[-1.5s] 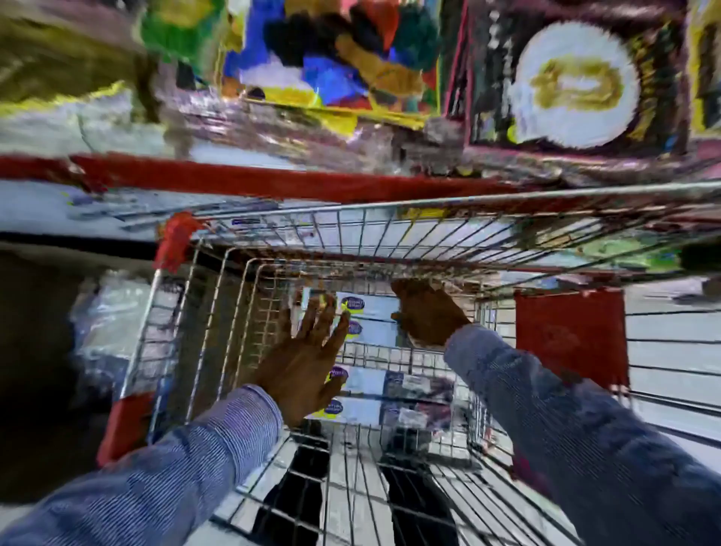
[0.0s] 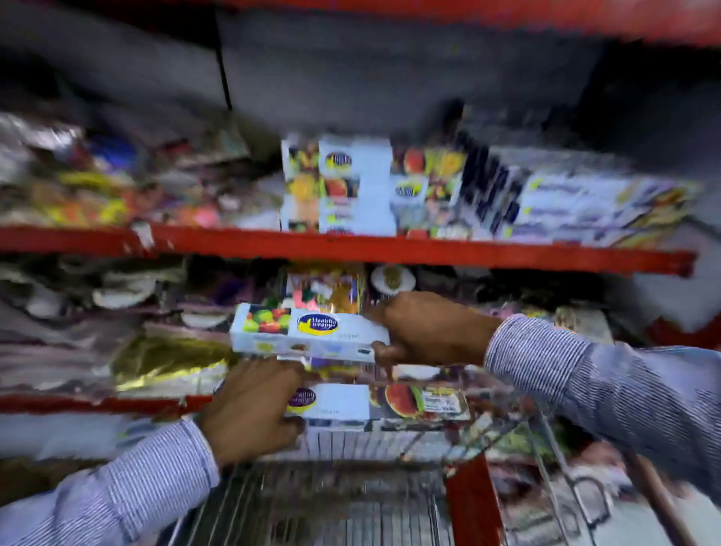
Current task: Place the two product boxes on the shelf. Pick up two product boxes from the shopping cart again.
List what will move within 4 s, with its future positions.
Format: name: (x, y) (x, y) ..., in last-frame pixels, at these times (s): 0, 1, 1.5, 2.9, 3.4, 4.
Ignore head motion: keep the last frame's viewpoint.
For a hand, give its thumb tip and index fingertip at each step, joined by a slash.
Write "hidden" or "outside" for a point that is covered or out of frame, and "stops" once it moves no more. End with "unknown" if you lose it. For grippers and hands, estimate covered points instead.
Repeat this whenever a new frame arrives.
white wrap box with mixed fruit picture: (338, 334) (370, 191) (375, 162) (373, 155) stops
white wrap box with watermelon picture: (355, 406) (354, 230) (357, 199) (373, 204) stops
white wrap box with pastry picture: outside outside outside outside outside (350, 543)
left hand: (300, 427)/(320, 379) (322, 226)/(339, 193) (337, 201)/(345, 167) (325, 436)/(319, 382) outside/(308, 516) outside
right hand: (372, 348)/(381, 331) (379, 189)/(377, 172) (383, 173)/(393, 178) (378, 435)/(390, 380) outside/(349, 545) outside/(361, 528)

